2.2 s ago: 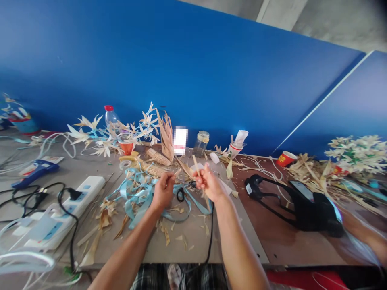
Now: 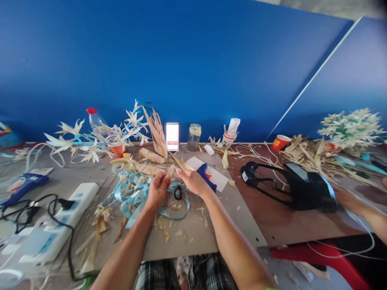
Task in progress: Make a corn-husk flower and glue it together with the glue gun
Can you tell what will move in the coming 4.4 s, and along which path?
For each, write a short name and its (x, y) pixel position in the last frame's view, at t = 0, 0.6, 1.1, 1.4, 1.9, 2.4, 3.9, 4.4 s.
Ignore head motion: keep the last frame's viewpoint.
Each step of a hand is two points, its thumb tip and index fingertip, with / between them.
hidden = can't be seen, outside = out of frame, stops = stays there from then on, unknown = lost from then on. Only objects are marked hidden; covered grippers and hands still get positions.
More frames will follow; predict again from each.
small pale corn-husk piece: (171, 171) (172, 172) (172, 175) (161, 168) (166, 168) (167, 169) (171, 174) (167, 173)
long thin corn-husk strip: hidden hidden hidden (198, 160) (206, 160) (203, 163) (170, 166) (170, 166)
left hand: (170, 175)/(170, 181) (171, 177)/(170, 185) (169, 179)/(169, 184) (160, 173)/(161, 179) (167, 173)/(167, 177) (168, 174)/(167, 175) (175, 178)/(175, 184) (172, 177)/(170, 183)
right hand: (177, 169)/(183, 182) (170, 175)/(180, 188) (173, 174)/(186, 189) (200, 156)/(199, 173) (205, 157)/(203, 151) (210, 156)/(210, 155) (174, 178)/(176, 182) (179, 174)/(178, 172)

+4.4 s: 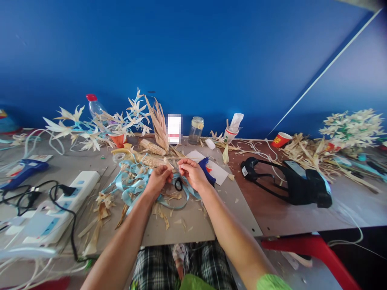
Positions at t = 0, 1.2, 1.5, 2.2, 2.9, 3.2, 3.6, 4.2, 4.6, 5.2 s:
left hand: (173, 168)/(171, 174) (177, 172)/(176, 174) (176, 172)/(176, 173) (179, 175)/(177, 176) (178, 177)/(175, 178) (178, 177)/(175, 179) (177, 173)/(173, 176) stops
right hand: (181, 165)/(179, 163) (176, 170)/(177, 162) (176, 170)/(176, 164) (179, 173)/(176, 167) (179, 172)/(176, 168) (179, 172)/(176, 169) (181, 170)/(178, 166) (175, 170)/(175, 172) (177, 172)/(176, 174) (178, 175)/(177, 177)

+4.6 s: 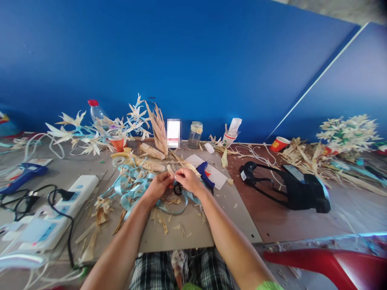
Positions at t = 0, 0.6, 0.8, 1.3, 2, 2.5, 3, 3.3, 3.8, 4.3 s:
small pale corn-husk piece: (171, 171) (171, 172) (171, 173) (174, 170) (181, 163) (177, 164) (169, 170) (173, 171) (175, 172) (178, 172)
left hand: (177, 176)/(174, 182) (176, 178)/(176, 182) (176, 179)/(177, 181) (168, 176)/(165, 182) (173, 172)/(171, 178) (172, 170)/(168, 178) (171, 172)/(171, 173) (175, 173)/(173, 177) (178, 176)/(174, 178) (180, 176)/(175, 180)
right hand: (176, 177)/(175, 179) (177, 179)/(176, 182) (176, 179)/(175, 181) (183, 172)/(183, 173) (180, 169)/(182, 171) (177, 170)/(178, 174) (172, 176)/(174, 179) (173, 173)/(174, 174) (176, 171)/(177, 175) (180, 168)/(182, 172)

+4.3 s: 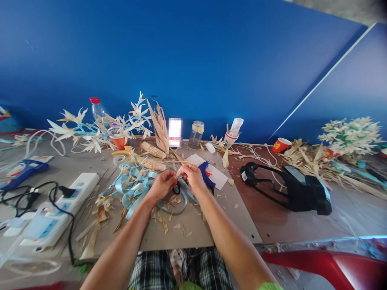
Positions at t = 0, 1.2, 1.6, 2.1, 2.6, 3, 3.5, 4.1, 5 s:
small pale corn-husk piece: (179, 172) (176, 170) (176, 174) (177, 174) (184, 168) (186, 166) (184, 168) (177, 171) (179, 173)
left hand: (181, 175)/(175, 179) (178, 174)/(174, 179) (179, 175)/(175, 180) (181, 175)/(176, 181) (174, 173)/(171, 180) (173, 176)/(173, 178) (173, 172)/(173, 172) (179, 174)/(175, 180) (179, 177)/(176, 180)
right hand: (181, 167)/(183, 172) (177, 171)/(176, 170) (175, 171)/(175, 175) (180, 165)/(178, 173) (190, 159)/(189, 168) (192, 158)/(191, 169) (189, 159)/(186, 169) (180, 164)/(178, 171) (182, 165)/(185, 170)

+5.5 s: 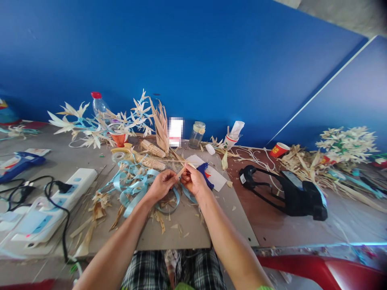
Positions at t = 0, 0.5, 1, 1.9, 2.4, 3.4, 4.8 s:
small pale corn-husk piece: (180, 172) (178, 171) (183, 169) (201, 162) (206, 173) (193, 168) (179, 171)
left hand: (179, 177)/(175, 181) (177, 174)/(173, 179) (172, 173)/(170, 179) (172, 174)/(171, 179) (170, 174)/(174, 175) (171, 173)/(172, 180) (178, 175)/(175, 180)
right hand: (186, 162)/(187, 170) (179, 168)/(180, 173) (185, 164)/(187, 171) (205, 154)/(206, 161) (208, 170)/(209, 178) (193, 168)/(192, 173) (181, 169)/(181, 173)

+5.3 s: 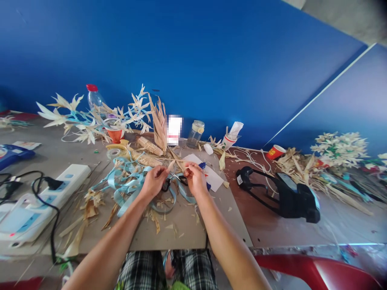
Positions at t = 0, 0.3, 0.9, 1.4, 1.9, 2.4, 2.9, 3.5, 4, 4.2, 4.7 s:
small pale corn-husk piece: (171, 166) (169, 164) (177, 174) (170, 171) hidden hidden hidden hidden hidden hidden hidden
left hand: (169, 169)/(167, 174) (168, 168)/(166, 173) (175, 174)/(173, 177) (169, 169)/(163, 178) (169, 169)/(163, 178) (167, 168)/(165, 177) (166, 168)/(167, 173) (167, 168)/(167, 167) (165, 164)/(166, 167) stops
right hand: (190, 166)/(189, 165) (185, 166)/(186, 165) (179, 169)/(180, 174) (192, 163)/(192, 169) (183, 172)/(182, 176) (180, 170)/(178, 173) (192, 163)/(190, 167) (183, 170)/(185, 177) (185, 169)/(187, 176) (187, 167)/(187, 174) (175, 179)/(177, 185)

